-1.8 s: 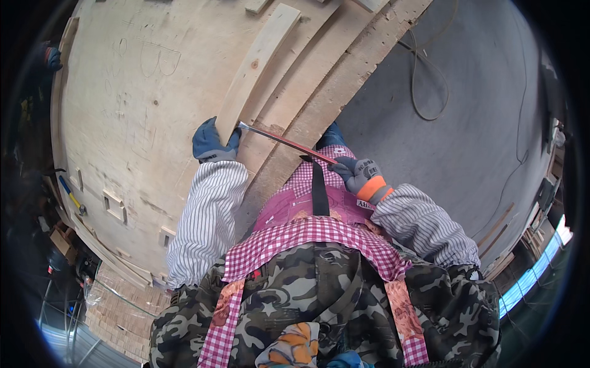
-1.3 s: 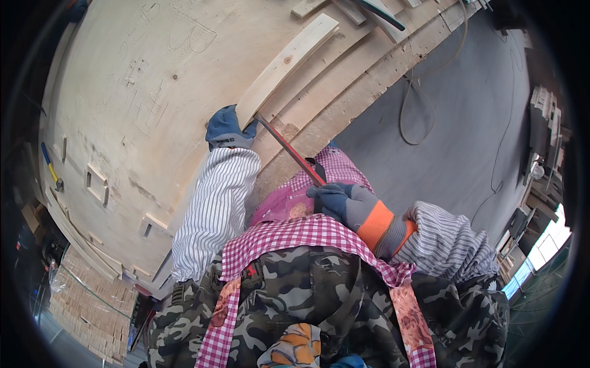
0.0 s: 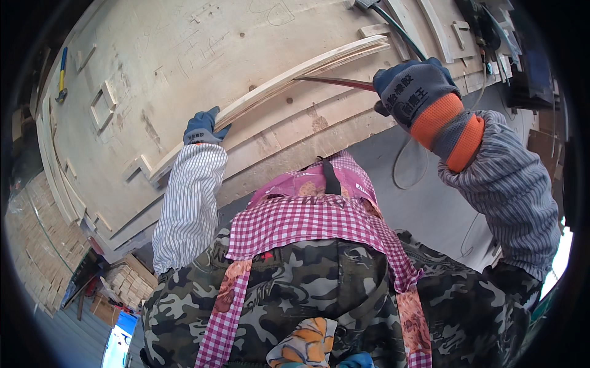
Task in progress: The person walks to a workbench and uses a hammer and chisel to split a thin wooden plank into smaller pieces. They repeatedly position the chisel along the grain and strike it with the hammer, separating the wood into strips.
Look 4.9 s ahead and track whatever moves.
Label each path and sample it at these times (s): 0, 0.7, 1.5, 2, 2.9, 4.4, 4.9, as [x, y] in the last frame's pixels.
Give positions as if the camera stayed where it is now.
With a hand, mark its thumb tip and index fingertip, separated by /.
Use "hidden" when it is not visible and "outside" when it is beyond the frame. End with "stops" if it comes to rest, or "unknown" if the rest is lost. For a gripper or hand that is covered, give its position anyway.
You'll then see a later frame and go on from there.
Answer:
red metal chisel bar: [341, 82] [354, 63] [331, 70] [322, 63] [330, 64] [324, 75] [324, 62]
long layered wooden plank: [258, 94] [266, 103] [269, 106] [265, 89] [263, 89] [264, 96] [268, 86]
left hand: [227, 127]/[214, 108] [228, 137]/[215, 121] [235, 131]/[222, 112] [236, 115]/[227, 98] [234, 112]/[225, 95] [237, 119]/[228, 102] [244, 112]/[222, 76]
right hand: [398, 95]/[400, 91] [398, 40]/[386, 35] [393, 51]/[385, 38] [390, 65]/[358, 36] [393, 66]/[376, 43] [406, 80]/[367, 45] [390, 59]/[366, 25]

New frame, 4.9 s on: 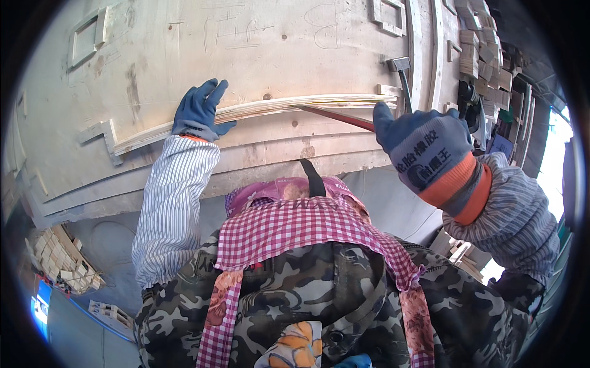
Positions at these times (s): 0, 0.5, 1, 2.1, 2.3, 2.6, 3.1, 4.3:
red metal chisel bar: [346, 119] [315, 125] [282, 132] [287, 58] [291, 56] [292, 60] [288, 57] [280, 65]
long layered wooden plank: [263, 107] [297, 100] stops
green-handled sledge hammer: [403, 80] [403, 80] [385, 77] [444, 65] [462, 69] [454, 61] [471, 59] [367, 82]
left hand: [229, 124]/[223, 84] [339, 102]/[345, 92] [309, 115]/[303, 110] [291, 71]/[290, 67] [297, 69]/[292, 67] [296, 69]/[292, 68] [295, 67]/[287, 64] [290, 77]/[283, 73]
right hand: [398, 135]/[392, 103] [404, 70]/[447, 9] [390, 110]/[395, 102] [445, 125]/[425, 95] [436, 143]/[443, 95] [440, 142]/[450, 101] [441, 151]/[465, 101] [388, 130]/[409, 81]

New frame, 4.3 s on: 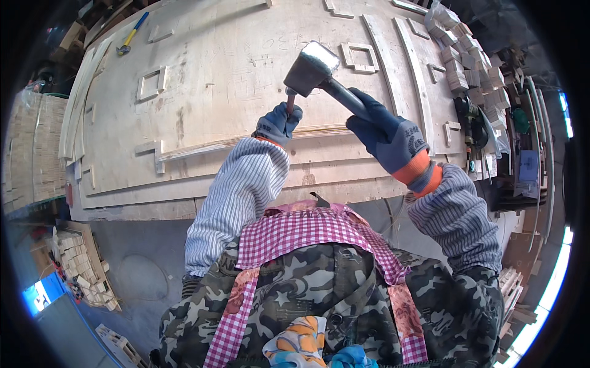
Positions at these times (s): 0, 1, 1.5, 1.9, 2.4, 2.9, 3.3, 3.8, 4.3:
red metal chisel bar: [290, 107] [271, 127] [280, 127] [289, 128] [322, 151] [328, 171] [329, 156] [334, 159] [326, 176]
long layered wooden plank: [300, 133] [300, 133] [300, 133] [262, 140] [248, 138] [266, 134] [276, 137] [295, 131] [295, 132]
green-handled sledge hammer: [334, 87] [339, 96] [353, 107] stops
left hand: [299, 115]/[294, 114] [284, 129]/[285, 125] [256, 164]/[249, 140] [240, 165]/[233, 149] [245, 165]/[236, 151] [250, 166]/[237, 151] [252, 159]/[243, 141] [277, 154]/[270, 147] [273, 157]/[267, 149]
right hand: [357, 117]/[359, 74] [355, 108]/[353, 97] [303, 121]/[284, 92] [305, 137]/[308, 134] [363, 168]/[360, 165] [361, 214]/[357, 197] [361, 184]/[361, 179] [370, 187]/[366, 178] [356, 217]/[355, 196]

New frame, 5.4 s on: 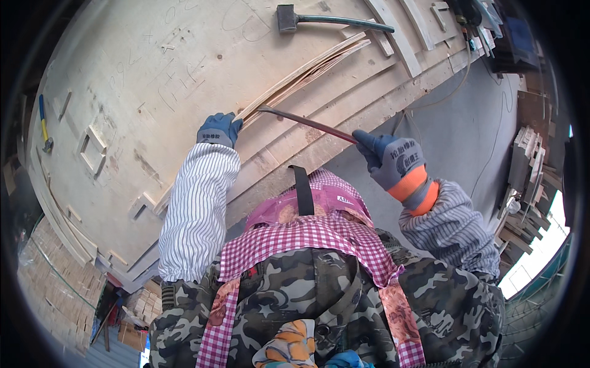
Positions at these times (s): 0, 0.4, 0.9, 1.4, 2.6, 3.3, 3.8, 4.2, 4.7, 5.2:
red metal chisel bar: [313, 124] [348, 80] [357, 59] [313, 38] [301, 40] [382, 71] [283, 126] [270, 139] [303, 154] [296, 160]
long layered wooden plank: [258, 109] [248, 125] [236, 115] [216, 98] [228, 110] [229, 136] [194, 181] [183, 204] [166, 200] [167, 203]
left hand: [239, 121]/[231, 116] [238, 119]/[230, 115] [242, 124]/[232, 120] [247, 134]/[237, 124] [244, 130]/[234, 125] [242, 126]/[233, 123] [193, 137]/[192, 134] [208, 167]/[198, 160] [216, 168]/[206, 164] [210, 167]/[202, 162]
right hand: [367, 151]/[358, 134] [407, 90]/[399, 79] [404, 50]/[408, 45] [329, 0]/outside [341, 12]/[348, 8] [435, 89]/[425, 77] [340, 119]/[326, 112] [314, 126]/[309, 119] [359, 176]/[353, 163] [350, 192]/[342, 177]

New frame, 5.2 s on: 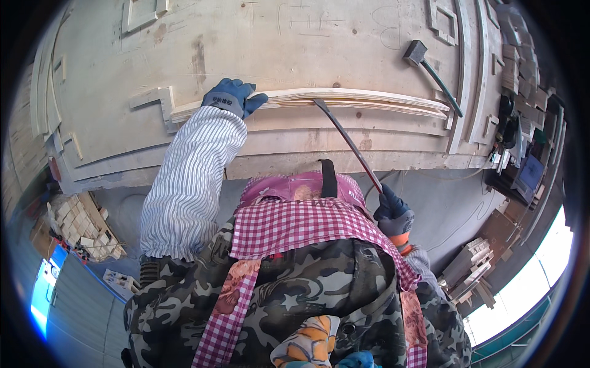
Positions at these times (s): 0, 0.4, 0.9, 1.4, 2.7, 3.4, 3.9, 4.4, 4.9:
red metal chisel bar: [352, 145] [369, 108] [356, 107] [366, 108] [350, 139] [355, 118] [357, 120] [357, 108] [352, 131]
left hand: [261, 96]/[248, 86] [263, 88]/[248, 81] [265, 92]/[252, 87] [267, 99]/[253, 90] [270, 99]/[253, 84] [266, 95]/[259, 75] [271, 93]/[255, 83] [269, 94]/[255, 87] [273, 109]/[258, 102]
right hand: [384, 199]/[385, 184] [427, 132]/[424, 125] [422, 125]/[414, 122] [425, 117]/[422, 117] [391, 181]/[388, 172] [422, 155]/[417, 141] [425, 157]/[418, 143] [427, 129]/[421, 118] [419, 170]/[417, 165]

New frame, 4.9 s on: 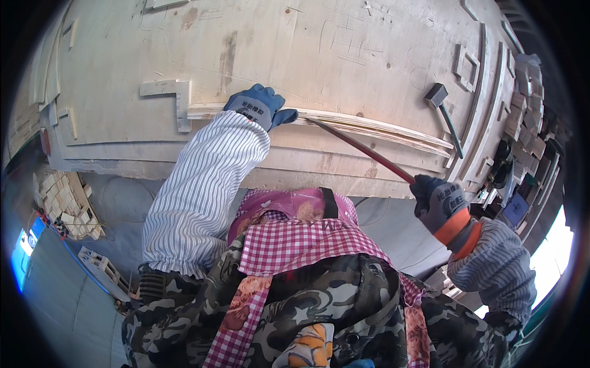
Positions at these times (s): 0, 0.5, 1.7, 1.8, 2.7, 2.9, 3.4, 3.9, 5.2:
red metal chisel bar: [364, 149] [348, 168] [369, 180] [362, 177] [388, 149] [386, 148] [395, 151] [391, 147] [362, 154]
long layered wooden plank: [327, 120] [339, 120] [374, 126] [374, 125] [370, 111] [371, 114] [370, 119] [368, 118] [378, 111]
left hand: [290, 114]/[274, 104] [304, 116]/[286, 100] [317, 124]/[292, 100] [314, 122]/[291, 99] [297, 49]/[297, 60] [297, 57]/[298, 66] [305, 78]/[298, 83] [299, 96]/[280, 90] [272, 87]/[266, 66]
right hand: [419, 194]/[418, 189] [371, 232]/[372, 220] [380, 235]/[373, 227] [367, 232]/[365, 221] [429, 188]/[426, 183] [432, 184]/[427, 183] [444, 186]/[435, 189] [439, 178]/[434, 182] [385, 195]/[378, 189]

